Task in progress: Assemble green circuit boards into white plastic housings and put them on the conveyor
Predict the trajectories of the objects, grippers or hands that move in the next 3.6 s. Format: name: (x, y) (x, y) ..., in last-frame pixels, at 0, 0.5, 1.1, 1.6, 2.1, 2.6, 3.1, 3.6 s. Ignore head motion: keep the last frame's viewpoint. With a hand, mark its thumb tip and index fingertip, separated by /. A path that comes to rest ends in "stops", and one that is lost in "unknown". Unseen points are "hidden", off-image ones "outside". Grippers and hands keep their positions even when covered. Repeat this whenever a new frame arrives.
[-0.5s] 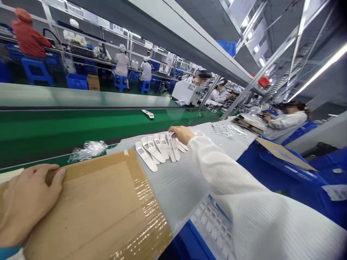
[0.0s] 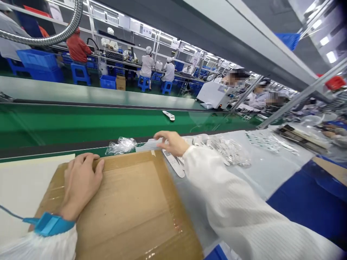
white housing with green circuit board: (169, 116) (169, 116) (169, 116) (152, 114) (113, 142) (114, 163) (82, 152) (96, 154)
white plastic front cover: (175, 164) (175, 164) (175, 164) (175, 164) (175, 164) (175, 164) (166, 157) (156, 149)
left hand: (102, 159)/(98, 158) (100, 159)/(93, 141) (98, 159)/(99, 159) (97, 160)/(100, 161) (101, 151)/(98, 143) (112, 165)/(117, 163) (94, 150)/(98, 153) (106, 154)/(108, 154)
right hand: (158, 146)/(154, 140) (125, 161)/(124, 164) (135, 161)/(130, 160) (155, 119)/(155, 116) (127, 124)/(128, 124) (125, 156)/(128, 161) (142, 139)/(136, 140) (158, 132)/(162, 133)

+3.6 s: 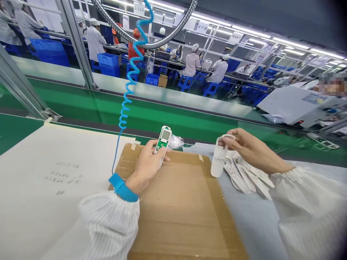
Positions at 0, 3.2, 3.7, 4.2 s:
white housing with green circuit board: (162, 144) hidden hidden (73, 100)
white plastic front cover: (219, 156) hidden hidden (73, 100)

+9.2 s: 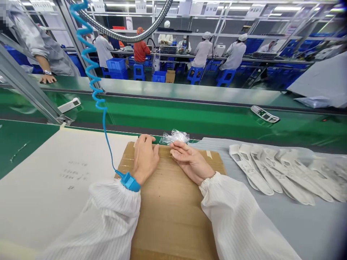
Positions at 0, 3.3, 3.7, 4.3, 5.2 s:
white housing with green circuit board: (265, 114) (265, 114) (209, 103) hidden hidden
left hand: (156, 144)/(156, 141) (159, 142)/(161, 145) (158, 143)/(161, 147) (180, 153)/(183, 154) (167, 142)/(170, 141)
right hand: (174, 154)/(175, 142) (206, 124)/(203, 119) (214, 112)/(214, 111) (193, 135)/(185, 132) (176, 135)/(178, 136)

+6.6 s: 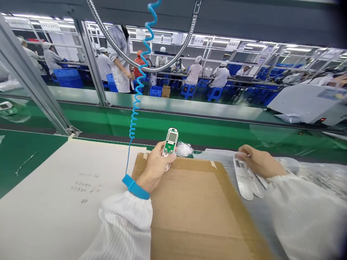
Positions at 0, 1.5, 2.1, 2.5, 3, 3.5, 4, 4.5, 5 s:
white housing with green circuit board: (170, 145) (194, 149) (208, 157) (203, 156) (205, 160) (170, 146) (148, 123) stops
white plastic front cover: (243, 177) (200, 155) (206, 159) (202, 158) (204, 162) (171, 146) (148, 123) stops
left hand: (179, 154)/(173, 145) (179, 155)/(178, 148) (195, 167)/(194, 159) (190, 165)/(181, 159) (195, 169)/(191, 153) (161, 152)/(159, 144) (141, 131)/(142, 124) (163, 148)/(163, 149) (165, 157)/(167, 156)
right hand: (236, 152)/(239, 155) (195, 155)/(191, 155) (209, 147)/(195, 152) (202, 147)/(194, 152) (198, 152)/(191, 155) (195, 152)/(192, 153) (191, 158)/(190, 153) (188, 164)/(189, 153) (187, 163)/(188, 154)

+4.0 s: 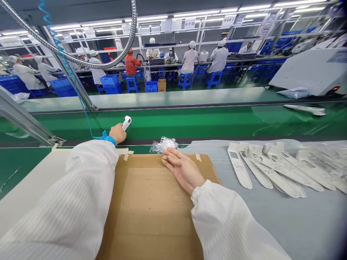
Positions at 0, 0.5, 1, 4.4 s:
white housing with green circuit board: (126, 124) (112, 127) stops
white plastic front cover: (126, 124) (112, 127) stops
left hand: (124, 133)/(125, 125) (142, 148)/(144, 148) (146, 157)/(148, 155) (163, 159)/(162, 159)
right hand: (169, 155)/(169, 149) (164, 162)/(168, 150) (164, 161)/(167, 151) (163, 157)/(164, 155)

